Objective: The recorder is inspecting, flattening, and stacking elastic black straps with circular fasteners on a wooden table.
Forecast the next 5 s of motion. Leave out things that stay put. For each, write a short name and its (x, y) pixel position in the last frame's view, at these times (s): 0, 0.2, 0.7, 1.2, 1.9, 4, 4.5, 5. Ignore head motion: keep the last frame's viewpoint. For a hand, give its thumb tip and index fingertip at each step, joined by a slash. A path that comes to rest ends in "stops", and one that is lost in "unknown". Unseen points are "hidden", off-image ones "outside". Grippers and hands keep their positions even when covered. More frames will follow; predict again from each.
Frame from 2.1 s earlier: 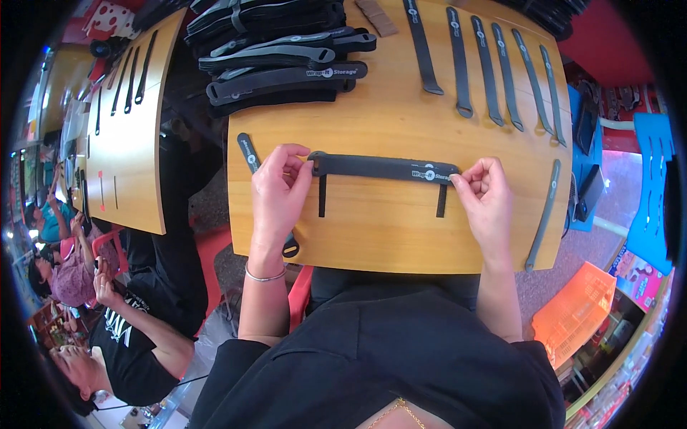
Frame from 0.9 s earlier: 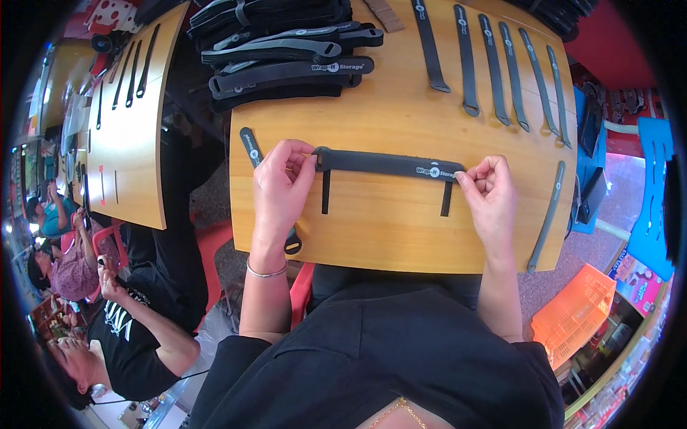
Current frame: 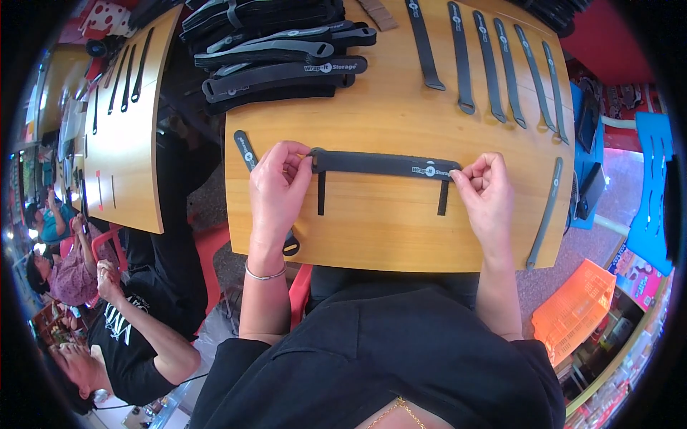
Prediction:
left hand: (308, 158)/(308, 150) (308, 158)/(308, 150) (310, 159)/(308, 151) (310, 160)/(306, 155) (417, 209)/(411, 161) unknown
right hand: (457, 168)/(478, 168) (457, 168)/(477, 167) (456, 169)/(477, 167) (457, 168)/(477, 163) (454, 189)/(453, 171) unknown

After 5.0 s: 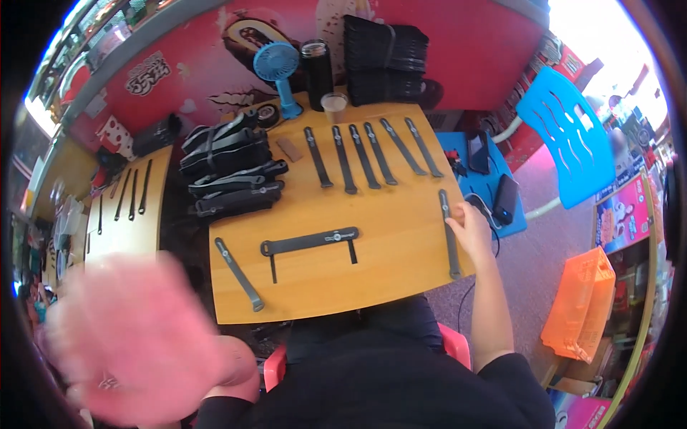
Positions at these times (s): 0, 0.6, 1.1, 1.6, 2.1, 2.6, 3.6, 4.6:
black logo strap: (449, 233) (449, 233) (449, 233) (444, 225) (419, 233) (329, 260) (310, 248) (311, 246)
right hand: (450, 218)/(457, 204) (441, 214)/(449, 201) (447, 210)/(456, 197) (443, 209)/(454, 191) (420, 214)/(420, 209) (378, 237)/(378, 228) (369, 238)/(364, 230) (367, 237)/(376, 225)

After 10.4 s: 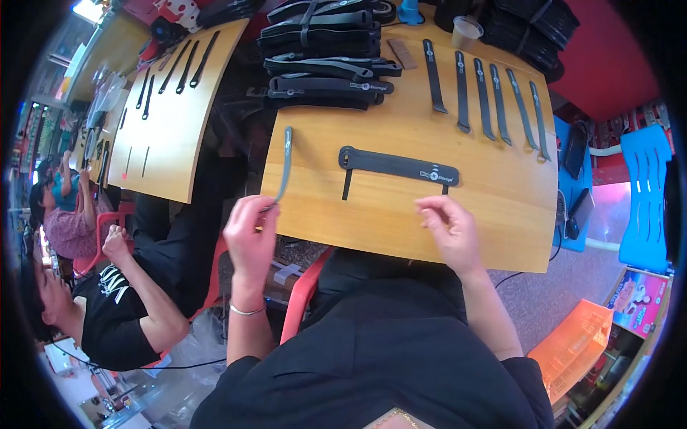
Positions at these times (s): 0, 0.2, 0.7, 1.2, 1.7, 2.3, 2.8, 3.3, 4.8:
black logo strap: (286, 177) (296, 196) (408, 221) (403, 192) (398, 181) stops
left hand: (276, 205)/(274, 200) (253, 224)/(254, 216) (350, 223)/(353, 214) (346, 179)/(347, 171) (341, 170)/(341, 164) stops
right hand: (430, 211)/(425, 198) (389, 244)/(365, 215) (453, 200)/(435, 198) (459, 203)/(458, 192) (461, 191)/(458, 184) (459, 188)/(464, 183) (458, 187)/(468, 183) stops

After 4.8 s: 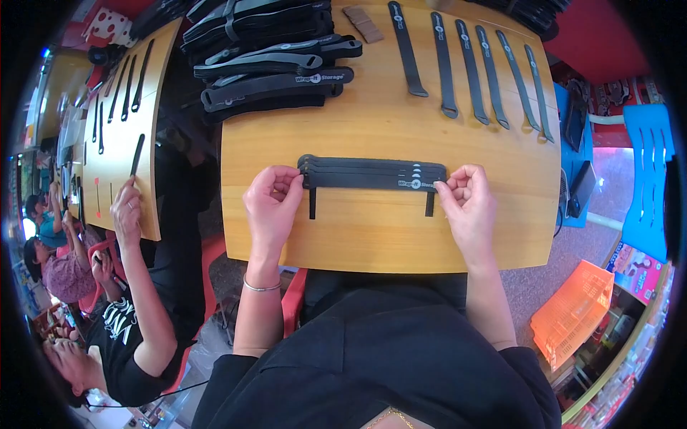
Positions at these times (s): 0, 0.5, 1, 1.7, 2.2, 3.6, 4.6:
black logo strap: (407, 49) (407, 49) (407, 49) (407, 49) (407, 49) (392, 187) (370, 190)
left hand: (302, 175)/(299, 172) (301, 175)/(299, 172) (302, 175)/(300, 172) (390, 228)/(388, 184) (418, 196)/(420, 157) (326, 193)/(320, 190) (305, 183)/(300, 177)
right hand: (441, 182)/(458, 174) (441, 181)/(458, 173) (441, 181)/(458, 173) (456, 180)/(463, 174) (458, 144)/(461, 136) (458, 178)/(453, 168) (447, 190)/(457, 186)

